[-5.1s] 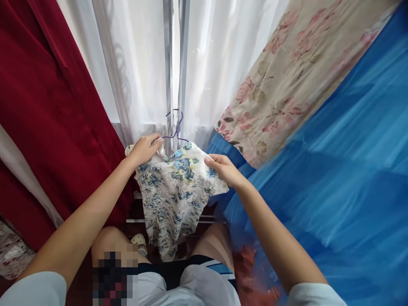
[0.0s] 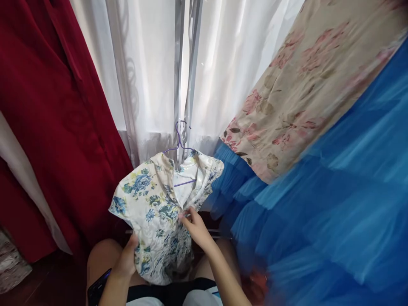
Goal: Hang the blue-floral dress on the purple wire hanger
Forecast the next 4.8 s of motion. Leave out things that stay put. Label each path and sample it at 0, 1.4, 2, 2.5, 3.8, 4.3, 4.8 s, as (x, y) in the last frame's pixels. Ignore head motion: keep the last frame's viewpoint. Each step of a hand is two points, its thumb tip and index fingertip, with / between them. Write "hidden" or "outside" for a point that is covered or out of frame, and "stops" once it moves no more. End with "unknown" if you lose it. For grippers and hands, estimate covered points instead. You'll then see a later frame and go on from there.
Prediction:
blue-floral white dress: (164, 212) (165, 209) (171, 211) (175, 202) (186, 197) (170, 191) (177, 195)
left hand: (150, 224)/(150, 216) (176, 241)/(176, 244) (171, 156)/(173, 159) (131, 180)/(133, 185) (149, 188)/(147, 192) (132, 154)/(137, 153) (149, 148)/(146, 151)
right hand: (182, 217)/(183, 216) (179, 162)/(179, 170) (180, 171)/(182, 177) (185, 198)/(187, 204) (199, 161)/(199, 160) (194, 161)/(194, 162) unknown

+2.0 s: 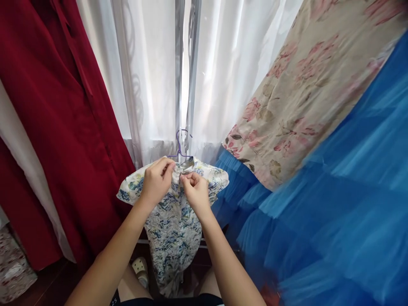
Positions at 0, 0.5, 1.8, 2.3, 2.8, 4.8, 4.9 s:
blue-floral white dress: (172, 217) (177, 208) (188, 203) (172, 196) (179, 200) (163, 221) (172, 220)
left hand: (172, 162)/(174, 165) (134, 186)/(136, 190) (151, 193)/(150, 197) (136, 160)/(141, 159) (152, 154)/(149, 157) unknown
right hand: (181, 176)/(183, 183) (187, 204)/(189, 210) (200, 167)/(200, 166) (195, 167)/(195, 167) unknown

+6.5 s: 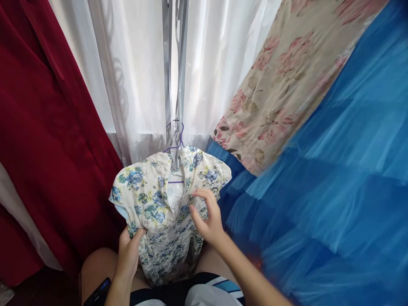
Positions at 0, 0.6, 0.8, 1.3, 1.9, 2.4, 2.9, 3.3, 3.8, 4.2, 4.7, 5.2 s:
blue-floral white dress: (167, 211) (166, 209) (166, 209) (171, 208) (173, 198) (177, 210) (179, 189) (193, 206) (197, 234) (192, 232) (167, 208) (172, 210)
left hand: (144, 226)/(141, 215) (154, 233)/(151, 222) (148, 230)/(145, 222) (146, 233)/(132, 227) (181, 239)/(184, 241) (179, 171)/(181, 160) (125, 152)/(128, 152) (164, 187)/(164, 190) (204, 197)/(206, 200) (175, 239)/(176, 240) (118, 184)/(125, 186) (155, 156)/(161, 156)
right hand: (195, 207)/(194, 196) (176, 225)/(177, 225) (174, 225)/(176, 228) (178, 228)/(182, 236) (187, 176)/(187, 184) (190, 159)/(189, 166) (186, 182)/(188, 189) (217, 194)/(218, 203) (198, 224)/(191, 221) (203, 195)/(204, 194) (188, 177)/(188, 173) (194, 181)/(190, 183)

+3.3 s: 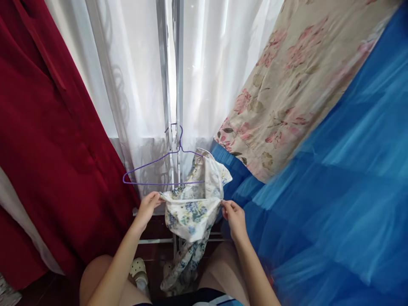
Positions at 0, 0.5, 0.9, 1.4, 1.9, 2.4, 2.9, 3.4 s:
blue-floral white dress: (193, 214) (194, 250) (189, 246) (166, 216) (170, 219) (184, 213) (186, 215) (182, 216)
left hand: (162, 194)/(163, 196) (203, 207)/(206, 210) (172, 252)/(174, 254) (116, 190)/(123, 193) (152, 162)/(158, 161) (148, 159)/(149, 153) (145, 164)/(148, 166) (140, 170)/(140, 175)
right hand: (219, 202)/(221, 211) (196, 238)/(190, 233) (201, 205)/(204, 203) (188, 183)/(189, 178) (193, 188)/(190, 189) (214, 169)/(217, 173) unknown

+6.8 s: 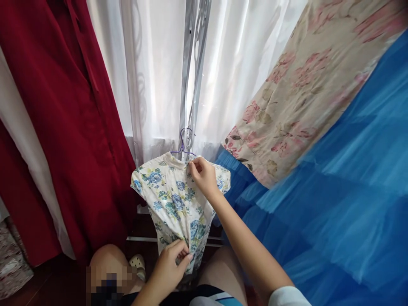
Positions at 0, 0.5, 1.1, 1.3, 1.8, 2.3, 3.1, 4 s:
blue-floral white dress: (178, 206) (179, 210) (189, 207) (195, 215) (201, 254) (193, 207) (183, 200) (183, 211)
left hand: (190, 251)/(188, 259) (187, 162)/(187, 167) (145, 177)/(146, 182) (170, 189)/(171, 192) (204, 234)/(208, 232) (165, 211)/(164, 218) (146, 157)/(146, 161) (157, 157)/(159, 160)
right hand: (192, 164)/(191, 167) (188, 171)/(188, 174) (207, 203)/(206, 207) (211, 218)/(213, 220) (207, 234)/(206, 238) (205, 162)/(207, 168) (201, 166)/(198, 168) (227, 173)/(217, 176)

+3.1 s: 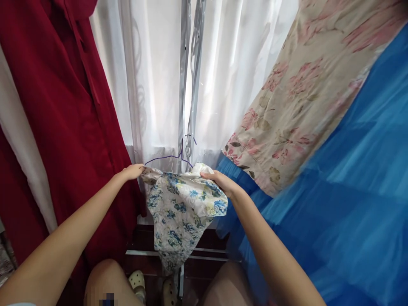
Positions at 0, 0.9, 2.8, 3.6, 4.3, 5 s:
blue-floral white dress: (182, 211) (182, 224) (172, 217) (180, 222) (178, 221) (190, 215)
left hand: (145, 167)/(145, 170) (155, 167)/(157, 170) (150, 232)/(152, 219) (160, 248)/(157, 240) (169, 250)/(161, 241) (192, 263)/(192, 268)
right hand: (200, 175)/(197, 178) (227, 182)/(216, 185) (217, 200)/(214, 168) (192, 246)/(191, 247) (190, 249)/(190, 253) (193, 265)/(196, 268)

